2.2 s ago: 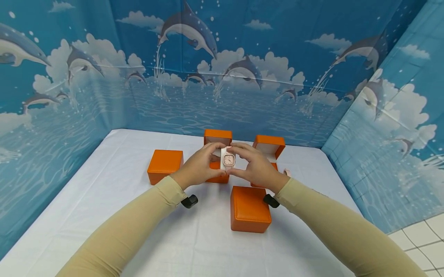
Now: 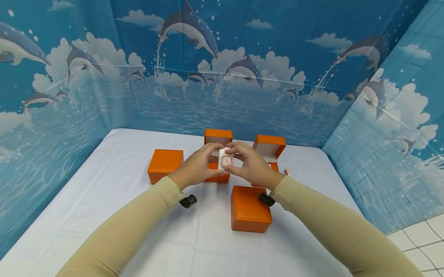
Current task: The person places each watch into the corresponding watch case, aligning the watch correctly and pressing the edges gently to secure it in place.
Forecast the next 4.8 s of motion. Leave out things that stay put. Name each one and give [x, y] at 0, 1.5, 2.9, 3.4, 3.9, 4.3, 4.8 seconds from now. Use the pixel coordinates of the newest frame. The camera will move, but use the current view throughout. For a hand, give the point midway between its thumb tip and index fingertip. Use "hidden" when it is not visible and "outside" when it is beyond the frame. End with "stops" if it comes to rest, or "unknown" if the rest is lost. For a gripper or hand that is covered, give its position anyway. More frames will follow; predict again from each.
pink wristwatch: [226, 161] [220, 160] [216, 163] stops
white watch cushion: [225, 158] [220, 161] [216, 165] stops
left hand: [231, 160] [225, 159] [221, 163] stops
right hand: [232, 163] [229, 160] [227, 170] [227, 171] [229, 172] [227, 172] [225, 170]

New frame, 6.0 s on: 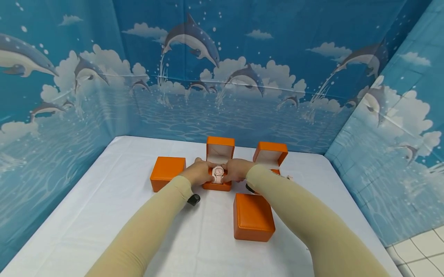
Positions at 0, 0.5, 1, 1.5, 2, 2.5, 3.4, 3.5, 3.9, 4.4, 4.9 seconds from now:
left hand: [223, 173] [223, 173] [223, 173] [223, 173] [223, 172] [223, 172] [214, 142] [214, 140] [218, 139] [217, 141] [217, 145]
right hand: [226, 175] [227, 176] [226, 175] [226, 175] [226, 175] [227, 175] [242, 142] [241, 140] [237, 143] [238, 144] [238, 148]

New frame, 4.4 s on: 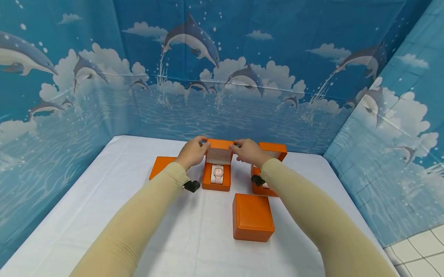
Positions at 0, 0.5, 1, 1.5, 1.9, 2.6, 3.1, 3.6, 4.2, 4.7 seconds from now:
left hand: [216, 141] [217, 145] [216, 150] [216, 155] [216, 157] [215, 160] [215, 168] [215, 169] [214, 168] [233, 164]
right hand: [238, 144] [238, 148] [236, 153] [235, 158] [235, 160] [235, 162] [237, 171] [239, 175] [240, 173] [264, 164]

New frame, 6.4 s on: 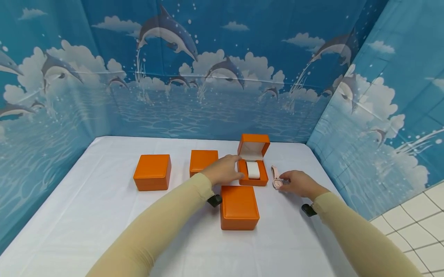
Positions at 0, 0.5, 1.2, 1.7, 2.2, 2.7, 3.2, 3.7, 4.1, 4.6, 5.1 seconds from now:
pink wristwatch: [277, 183] [277, 183] [277, 183] [277, 184] [277, 183] [277, 183] [277, 183] [278, 182] [278, 182] [280, 177] [280, 172]
white watch cushion: [253, 170] [253, 170] [253, 170] [254, 171] [253, 171] [254, 171] [254, 170] [254, 169] [254, 167] [254, 164] [252, 160]
left hand: [250, 166] [248, 161] [256, 160] [259, 167] [257, 172] [257, 174] [257, 173] [257, 172] [258, 168] [258, 165] [257, 159]
right hand: [285, 185] [285, 186] [284, 188] [283, 186] [282, 187] [282, 186] [282, 186] [282, 186] [283, 184] [285, 179] [285, 173]

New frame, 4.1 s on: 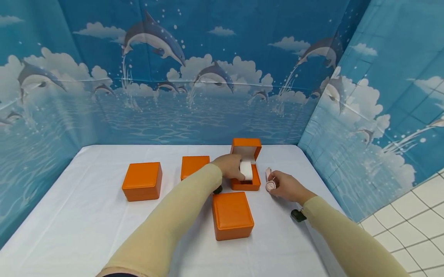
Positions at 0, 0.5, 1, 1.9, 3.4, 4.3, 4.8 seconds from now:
pink wristwatch: [271, 185] [272, 180] [272, 175] [258, 170] [229, 168] [225, 169] [223, 168]
white watch cushion: [246, 171] [245, 168] [243, 164] [231, 161] [214, 170] stops
left hand: [250, 171] [250, 169] [249, 163] [237, 161] [219, 169] stops
right hand: [275, 187] [277, 182] [277, 176] [264, 170] [234, 167] [230, 169] [229, 168]

